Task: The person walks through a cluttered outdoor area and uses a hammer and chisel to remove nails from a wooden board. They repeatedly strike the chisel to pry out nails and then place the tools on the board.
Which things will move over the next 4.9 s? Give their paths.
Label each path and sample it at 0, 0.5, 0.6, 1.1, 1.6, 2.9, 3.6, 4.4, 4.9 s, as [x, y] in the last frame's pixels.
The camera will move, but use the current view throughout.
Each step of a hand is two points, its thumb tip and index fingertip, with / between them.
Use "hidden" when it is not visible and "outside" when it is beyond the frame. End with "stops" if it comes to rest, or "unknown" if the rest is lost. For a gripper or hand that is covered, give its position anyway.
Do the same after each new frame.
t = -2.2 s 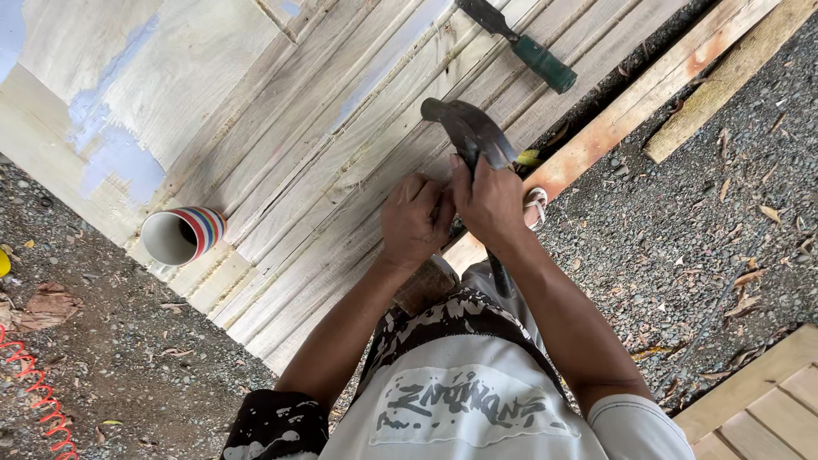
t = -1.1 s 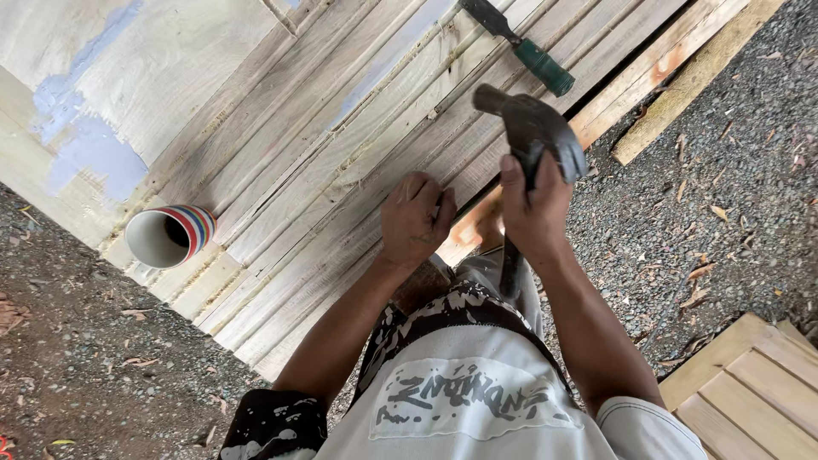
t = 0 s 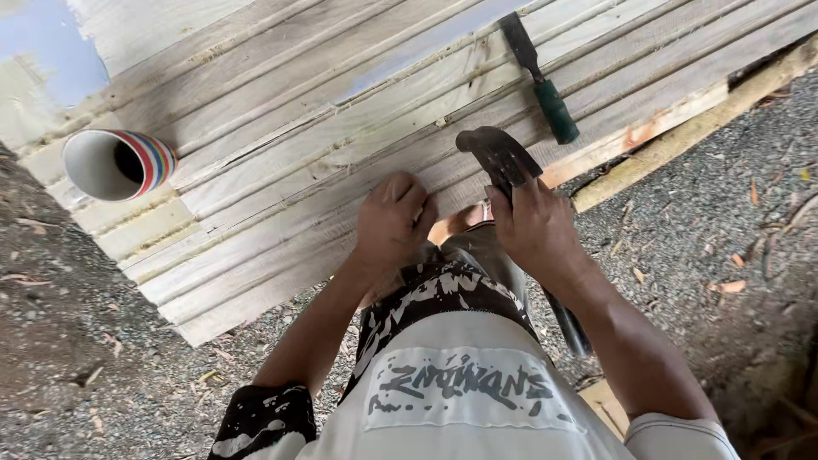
black-handled claw hammer: [528, 224] [500, 205] [494, 207] [498, 198] [509, 201] [499, 200] [500, 201] [544, 180] [530, 197]
right hand: [493, 193]/[508, 192] [466, 169]/[482, 147] [461, 165]/[476, 139] [466, 162]/[477, 156] [472, 169]/[484, 162] [460, 164]/[473, 161] [461, 170]/[476, 170] [521, 158]/[530, 145] [496, 166]/[505, 153]

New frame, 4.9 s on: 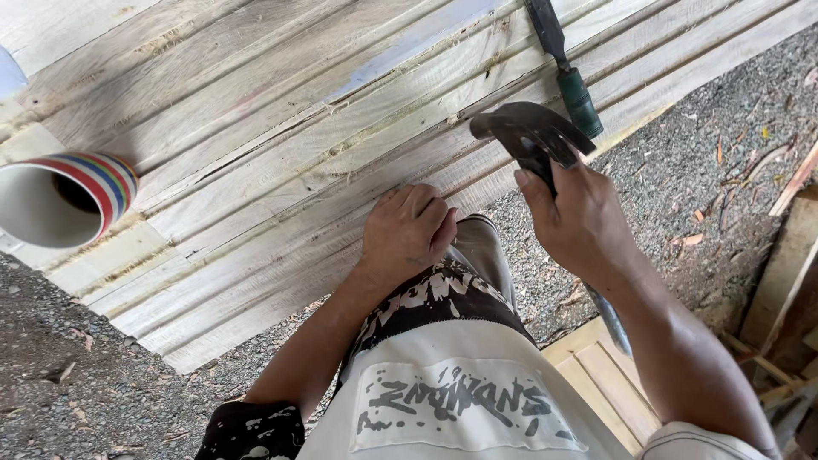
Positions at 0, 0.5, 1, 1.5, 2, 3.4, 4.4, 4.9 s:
black-handled claw hammer: [565, 208] [555, 209] [584, 208] [701, 42] [677, 80] [521, 179] [655, 32] [597, 285]
left hand: [454, 211]/[440, 212] [454, 214]/[439, 217] [454, 213]/[440, 216] [453, 214]/[442, 218] [456, 215]/[443, 220] [455, 219]/[445, 216] [465, 220]/[462, 216] [551, 110]/[583, 90]
right hand: [527, 172]/[535, 155] [500, 162]/[509, 131] [554, 167]/[561, 157] [674, 46]/[708, 17] [616, 78]/[628, 71] [480, 160]/[495, 150] [633, 15]/outside [619, 242]/[616, 238]

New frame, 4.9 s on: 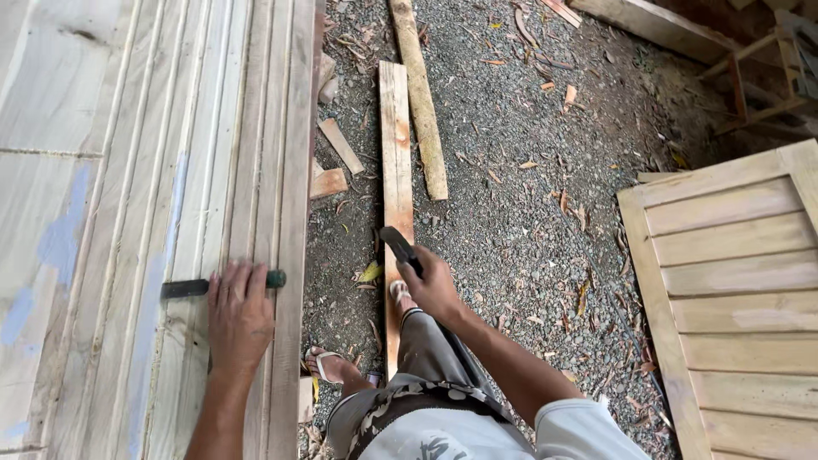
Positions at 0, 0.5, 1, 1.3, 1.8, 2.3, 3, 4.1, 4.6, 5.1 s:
black-handled claw hammer: [432, 296] [499, 313] [433, 343] [401, 376] [392, 397] [379, 410] [370, 414] [355, 405] [363, 405] [371, 412]
green-handled chisel: [224, 284] [302, 337] [274, 365] [276, 366] [262, 374] [263, 374] [241, 377] [274, 359] stops
left hand: [263, 292]/[260, 266] [360, 332]/[338, 313] [327, 349]/[310, 344] [329, 364]/[310, 360] [317, 380]/[298, 376] [319, 372]/[300, 373] [295, 370]/[277, 374] [325, 357]/[305, 350] [330, 366]/[308, 354] [328, 371]/[306, 355]
right hand: [402, 265]/[404, 261] [473, 286]/[473, 292] [431, 317]/[426, 325] [399, 363]/[399, 350] [391, 388]/[394, 371] [385, 401]/[383, 386] [372, 404]/[372, 391] [365, 376]/[363, 376] [371, 381]/[364, 387] [384, 384]/[374, 383]

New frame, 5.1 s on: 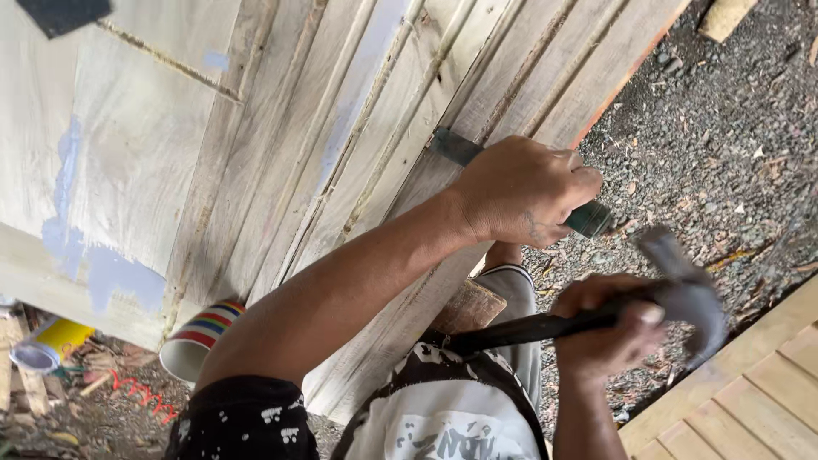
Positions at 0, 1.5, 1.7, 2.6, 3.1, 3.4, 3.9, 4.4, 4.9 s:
black-handled claw hammer: [594, 319] [572, 325] [629, 368] [753, 394] [761, 386] [753, 383] [775, 396] [777, 372] [746, 366]
green-handled chisel: [519, 181] [504, 184] [509, 190] [394, 139] [356, 158] [377, 164] [376, 175] [501, 300] [528, 217]
left hand: [564, 232]/[561, 200] [530, 230]/[533, 219] [575, 233]/[549, 213] [436, 141]/[410, 123] [394, 141]/[380, 136] [414, 146]/[393, 129] [414, 154]/[397, 141] [548, 301]/[547, 281] [580, 253]/[579, 242]
right hand: [649, 315]/[615, 290] [595, 322]/[570, 306] [678, 365]/[638, 336] [812, 389]/[758, 370] outside/[783, 363] outside/[782, 356] outside/[808, 367] outside [796, 352]/[756, 336]

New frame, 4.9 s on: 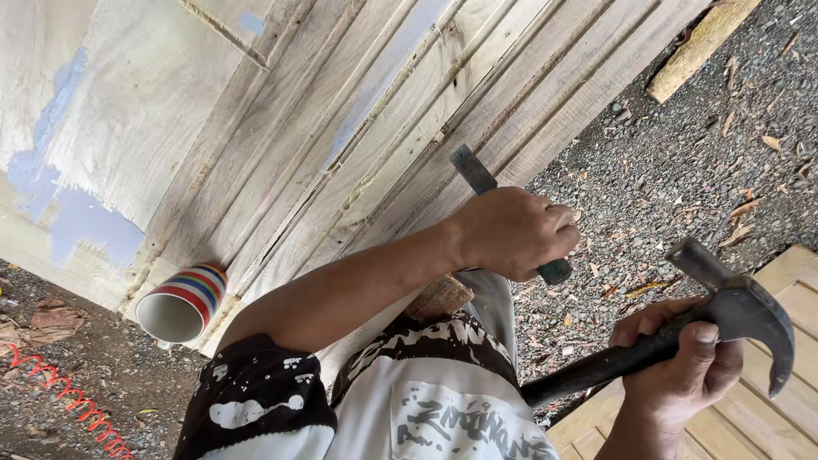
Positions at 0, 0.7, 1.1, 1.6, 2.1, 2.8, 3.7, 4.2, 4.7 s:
black-handled claw hammer: [667, 341] [670, 381] [661, 367] [666, 336] [665, 338] [676, 357] [638, 167] [616, 54] [616, 54]
green-handled chisel: [509, 212] [505, 191] [503, 192] [502, 195] [507, 179] [486, 219] [376, 147] [506, 253] [514, 216]
left hand: [549, 246]/[549, 237] [554, 227]/[550, 206] [552, 229]/[548, 206] [551, 207]/[539, 201] [550, 192]/[546, 189] [544, 219]/[540, 186] [421, 128]/[405, 108] [535, 275]/[541, 237] [571, 269]/[567, 231]
right hand: [703, 329]/[676, 319] [689, 366]/[661, 356] [660, 353]/[634, 344] [677, 311]/[653, 304] [692, 321]/[666, 311] [730, 332]/[696, 328] unknown

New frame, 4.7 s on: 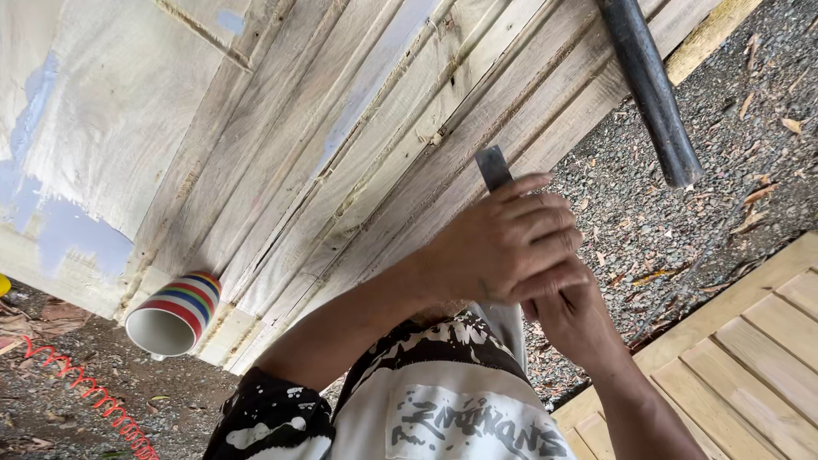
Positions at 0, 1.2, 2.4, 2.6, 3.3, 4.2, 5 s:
black-handled claw hammer: [636, 54] [636, 54] [636, 54] [636, 54] [636, 54] [636, 54] outside
green-handled chisel: [518, 224] [481, 201] [682, 301] [674, 295] [616, 325] [693, 316] [680, 57]
left hand: [578, 286]/[573, 243] [519, 208]/[512, 200] [463, 220]/[471, 177] [385, 147]/[403, 113] [389, 133]/[423, 101] [444, 219]/[433, 171] [488, 401]/[481, 387]
right hand: [534, 269]/[523, 282] [493, 241]/[483, 247] [672, 319]/[681, 295] [664, 322]/[671, 304] [612, 320]/[608, 322] [665, 319]/[671, 326] [644, 109]/[679, 91]

